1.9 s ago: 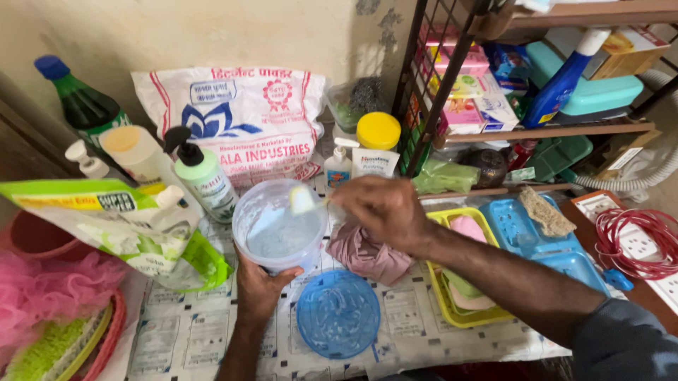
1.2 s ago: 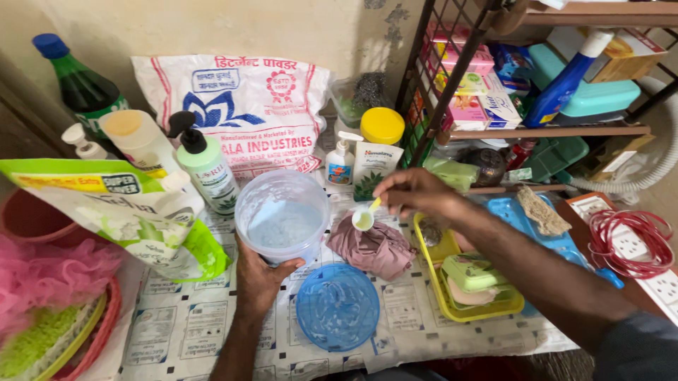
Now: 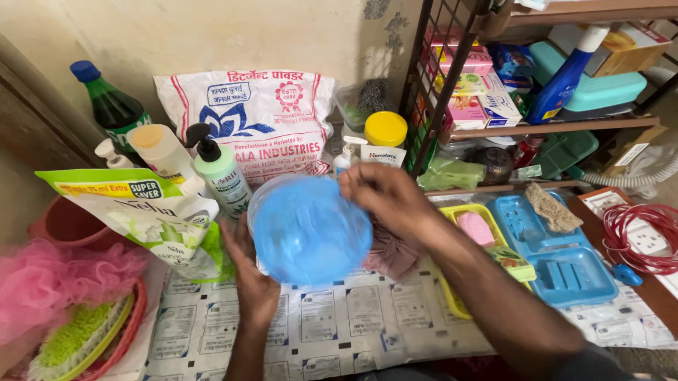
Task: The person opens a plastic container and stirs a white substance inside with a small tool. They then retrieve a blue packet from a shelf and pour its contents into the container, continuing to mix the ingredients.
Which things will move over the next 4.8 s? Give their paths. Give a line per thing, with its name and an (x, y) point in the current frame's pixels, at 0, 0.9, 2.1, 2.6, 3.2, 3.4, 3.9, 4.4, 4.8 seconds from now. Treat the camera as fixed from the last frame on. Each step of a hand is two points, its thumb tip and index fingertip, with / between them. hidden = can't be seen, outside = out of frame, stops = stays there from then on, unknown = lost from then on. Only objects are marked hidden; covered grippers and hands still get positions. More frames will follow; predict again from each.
clear plastic container: (278, 212) (292, 232) (293, 232) (292, 222) (302, 215) (304, 219) (315, 217) (312, 227) (307, 227)
round blue lid: (311, 232) (285, 213) (294, 208) (292, 200) (298, 189) (289, 193) (312, 189) (303, 203) (304, 205)
left hand: (292, 254)/(223, 222) (258, 213)/(245, 190) (323, 254)/(258, 210) (324, 238)/(268, 201) (326, 233)/(271, 182) (326, 233)/(275, 182) (336, 232)/(280, 176) (330, 239)/(283, 186) (328, 243)/(283, 195)
right hand: (350, 193)/(347, 200) (301, 178)/(298, 170) (330, 248)/(332, 178) (307, 248)/(314, 165) (313, 230)/(306, 153) (297, 232)/(287, 169) (322, 204)/(322, 156) (312, 241)/(277, 170) (336, 238)/(266, 190)

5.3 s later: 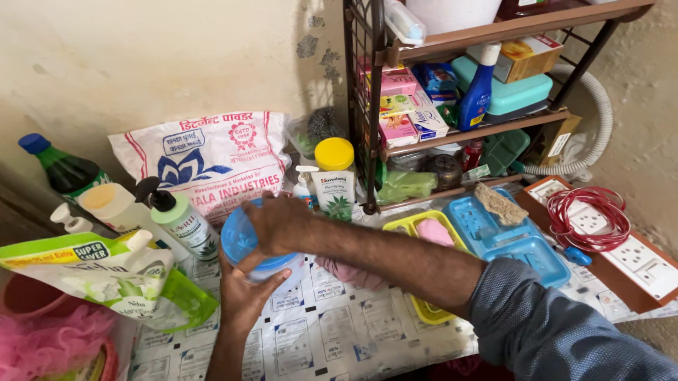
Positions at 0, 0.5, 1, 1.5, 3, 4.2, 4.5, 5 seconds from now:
clear plastic container: (265, 259) (273, 256) (264, 251) (261, 259) (256, 206) (248, 225) (253, 227) (289, 252)
round blue lid: (258, 235) (266, 232) (260, 231) (257, 237) (241, 173) (233, 191) (240, 197) (287, 224)
dusty pink cloth: (352, 271) (344, 253) (294, 284) outside (37, 305) stops
left hand: (288, 273)/(243, 230) (293, 268)/(238, 231) (287, 271)/(235, 235) (284, 263)/(226, 230) (257, 205)/(226, 179) (250, 218)/(212, 196) (259, 225)/(222, 200) (313, 266)/(256, 219)
right hand: (247, 278)/(246, 207) (351, 275)/(350, 270) (334, 276)/(321, 269) outside/(39, 364) (274, 186)/(286, 148) (261, 200)/(273, 167) (273, 212)/(281, 172) (298, 256)/(297, 202)

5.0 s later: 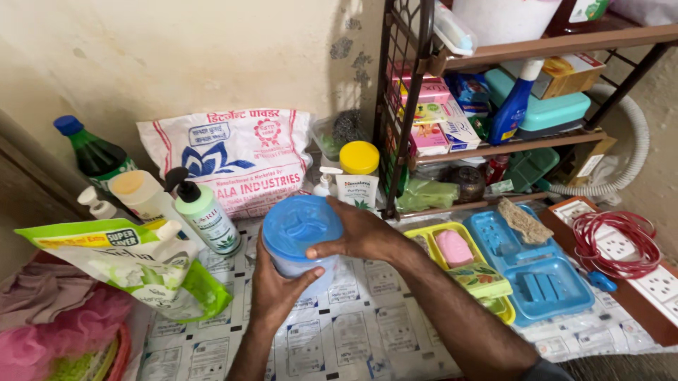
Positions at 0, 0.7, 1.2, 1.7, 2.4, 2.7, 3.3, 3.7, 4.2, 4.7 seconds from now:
clear plastic container: (303, 256) (318, 264) (306, 256) (310, 254) (311, 252) (307, 248) (302, 236) (304, 218) (302, 228) (299, 240)
round blue lid: (303, 228) (320, 242) (389, 295) (382, 292) stops
small yellow scoop: hidden hidden (291, 254) (296, 254) (307, 254) (299, 263) (307, 225) (307, 199) (296, 216) (297, 226)
left hand: (326, 273)/(272, 220) (341, 285)/(285, 223) (324, 297)/(265, 236) (329, 295)/(269, 237) (331, 292)/(270, 234) (329, 288)/(269, 232) (327, 271)/(277, 215) (328, 256)/(272, 204) (325, 260)/(273, 211) (323, 271)/(272, 226)
right hand: (312, 262)/(314, 207) (339, 283)/(296, 207) (417, 342)/(353, 279) (315, 274)/(312, 258) (327, 265)/(330, 263) (314, 262)/(310, 258) (334, 204)/(327, 203) (330, 177)/(325, 177) (324, 195)/(317, 195) (321, 210)/(315, 210)

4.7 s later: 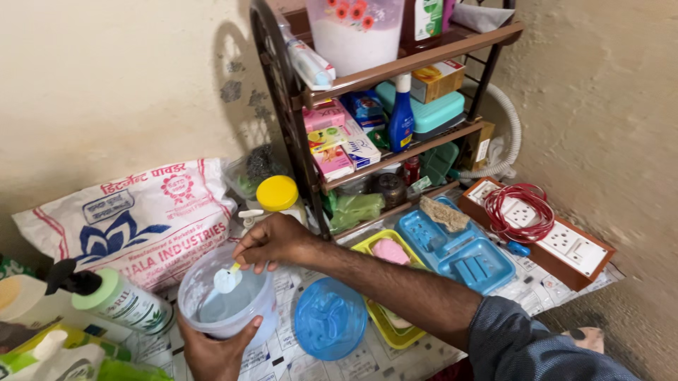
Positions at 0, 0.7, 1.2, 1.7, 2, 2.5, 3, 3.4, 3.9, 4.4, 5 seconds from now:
clear plastic container: (228, 296) (229, 308) (231, 297) (230, 303) (225, 304) (217, 307) (220, 303) (226, 291) stops
small yellow scoop: (228, 278) (240, 298) (250, 304) stops
blue Rin packet: (363, 106) (363, 106) (363, 106) (360, 107) (357, 108) (354, 110) hidden hidden hidden hidden (370, 156)
left hand: (261, 320)/(194, 290) (231, 320)/(164, 295) (215, 313)/(161, 287) (206, 320)/(165, 285) (202, 314)/(162, 286) (202, 314)/(161, 286) (201, 308)/(165, 278) (290, 236)/(249, 185) (374, 194)/(363, 137) (372, 192)/(358, 138) (331, 167)/(326, 144)
right hand: (242, 259)/(237, 260) (242, 292)/(239, 286) (356, 131)/(351, 120) (350, 125)/(364, 108) (348, 124)/(357, 105) (348, 102)/(347, 81) (352, 110)/(347, 93) (341, 112)/(342, 100) (355, 100)/(364, 93) (358, 111)/(353, 94) (409, 165)/(396, 142)

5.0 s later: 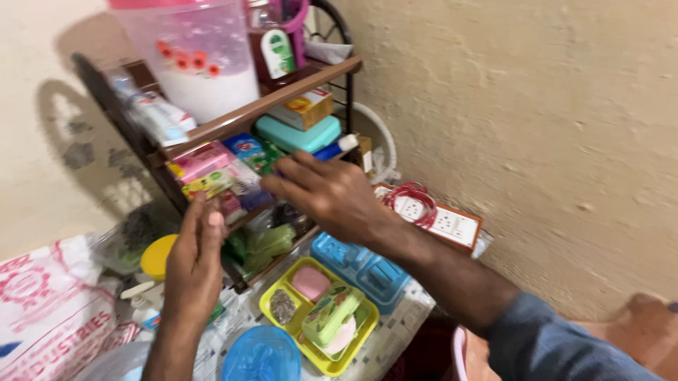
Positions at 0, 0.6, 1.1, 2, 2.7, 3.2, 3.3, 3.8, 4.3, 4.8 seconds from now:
clear plastic container: (119, 365) (119, 365) outside stops
blue Rin packet: (254, 197) outside outside (53, 379) (56, 372) (52, 375) (56, 373) (62, 370) stops
left hand: (217, 217)/(210, 191) outside outside outside outside outside outside outside stops
right hand: (294, 198)/(274, 180) (156, 345)/(148, 278) (192, 352)/(171, 338) (165, 374)/(158, 373) outside (144, 345)/(138, 339) (147, 343)/(139, 338) (146, 369)/(140, 362) (169, 372)/(146, 372) (171, 375)/(147, 375)

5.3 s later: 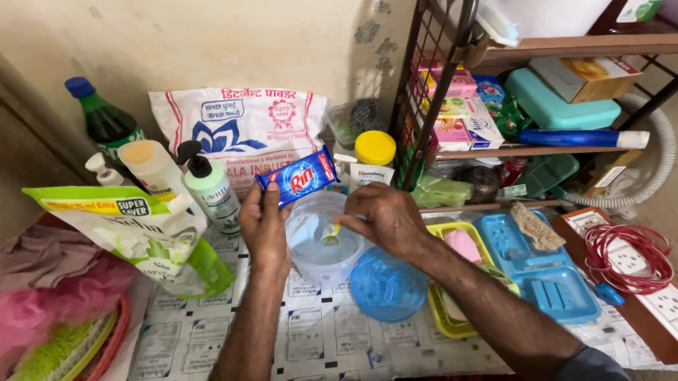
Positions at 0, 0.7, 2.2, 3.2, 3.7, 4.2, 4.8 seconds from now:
small yellow scoop: (331, 233) hidden (337, 235) hidden hidden hidden (317, 256)
right hand: (341, 225)/(350, 216) (317, 192)/(322, 159) (343, 224)/(339, 209) (316, 240)/(319, 238) (322, 232)/(326, 231) (328, 231)/(324, 232) (325, 251)/(317, 250)

